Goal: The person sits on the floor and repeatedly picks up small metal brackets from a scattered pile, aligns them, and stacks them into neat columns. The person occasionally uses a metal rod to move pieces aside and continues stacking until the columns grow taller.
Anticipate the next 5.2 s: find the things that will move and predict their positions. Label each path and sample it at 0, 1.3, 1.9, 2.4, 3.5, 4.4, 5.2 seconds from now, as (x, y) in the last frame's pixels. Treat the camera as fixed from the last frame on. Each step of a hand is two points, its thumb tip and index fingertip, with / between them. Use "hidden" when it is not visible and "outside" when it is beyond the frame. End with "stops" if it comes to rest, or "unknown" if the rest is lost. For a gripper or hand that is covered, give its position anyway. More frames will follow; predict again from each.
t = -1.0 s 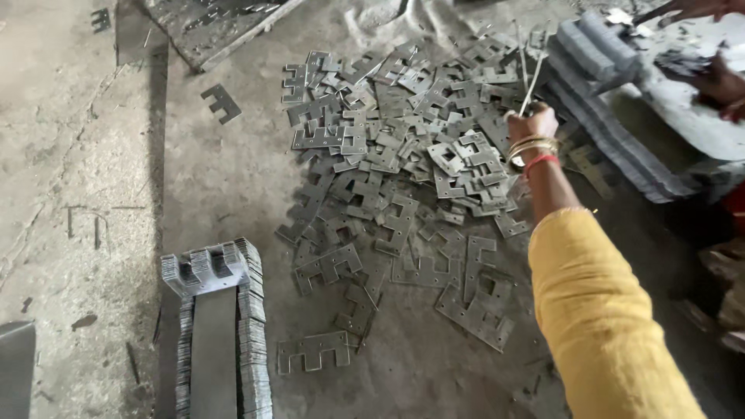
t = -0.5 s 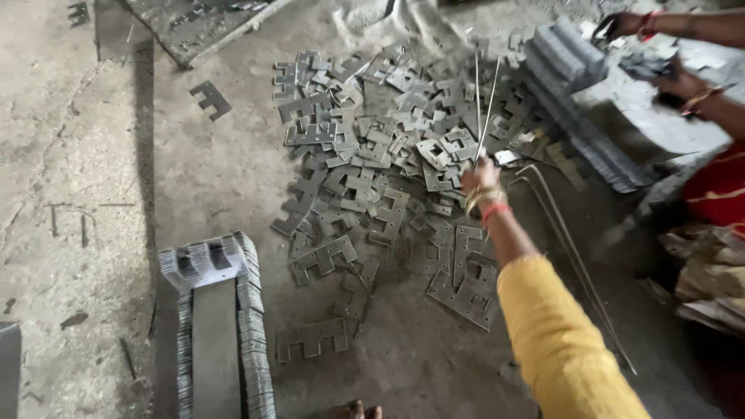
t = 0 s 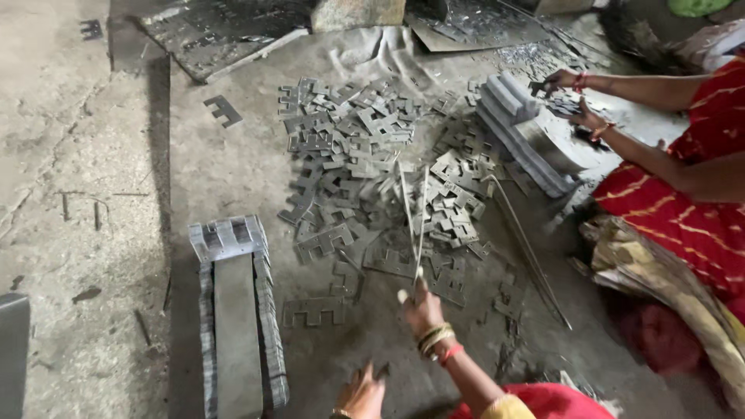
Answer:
forked metal wire rod: (416, 233) (479, 217) (488, 284) (540, 244) (509, 228) (503, 272) (529, 237)
hooked metal wire loop: (526, 250) (526, 250) (526, 250) (526, 250) (494, 254) (517, 286) (549, 280)
heap of E-shaped metal brackets: (448, 198) (441, 219) (457, 241) (455, 238) (439, 269) (433, 290) (433, 290)
left hand: (382, 405)/(380, 368) (394, 410)/(391, 362) (397, 406)/(395, 356) (394, 410)/(386, 360) (398, 409)/(391, 361) (402, 400)/(393, 352) (400, 392)/(390, 352)
right hand: (405, 294)/(418, 275) (455, 260)/(471, 265) (462, 344)/(481, 331) (519, 263)/(535, 259) (502, 260)/(514, 240) (524, 330)/(527, 302) (569, 301)/(576, 292)

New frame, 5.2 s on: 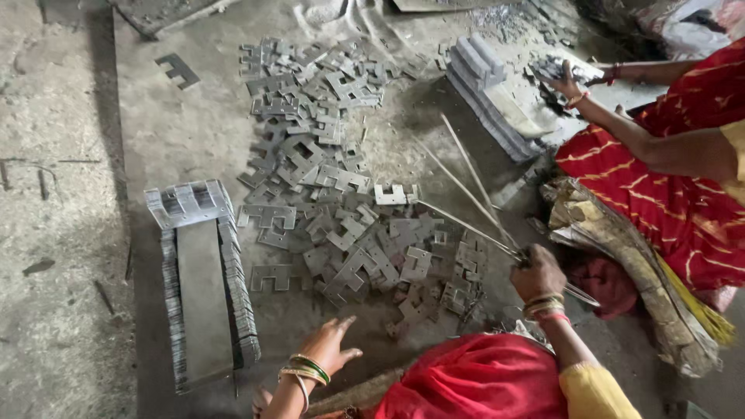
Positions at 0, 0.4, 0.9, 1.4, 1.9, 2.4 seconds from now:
forked metal wire rod: (484, 203) (529, 185) (506, 208) (486, 212) (498, 246) (498, 246)
hooked metal wire loop: (503, 246) (533, 218) (532, 220) (530, 227) stops
left hand: (358, 352)/(350, 315) (357, 350)/(349, 314) (357, 347)/(349, 310) (357, 346)/(349, 310) (371, 334)/(363, 310) (322, 284)/(333, 279)
right hand: (519, 264)/(526, 256) (548, 231)/(558, 234) (527, 264)/(539, 251) (504, 255)/(517, 243) (442, 251)/(458, 243) (405, 258)/(406, 247)

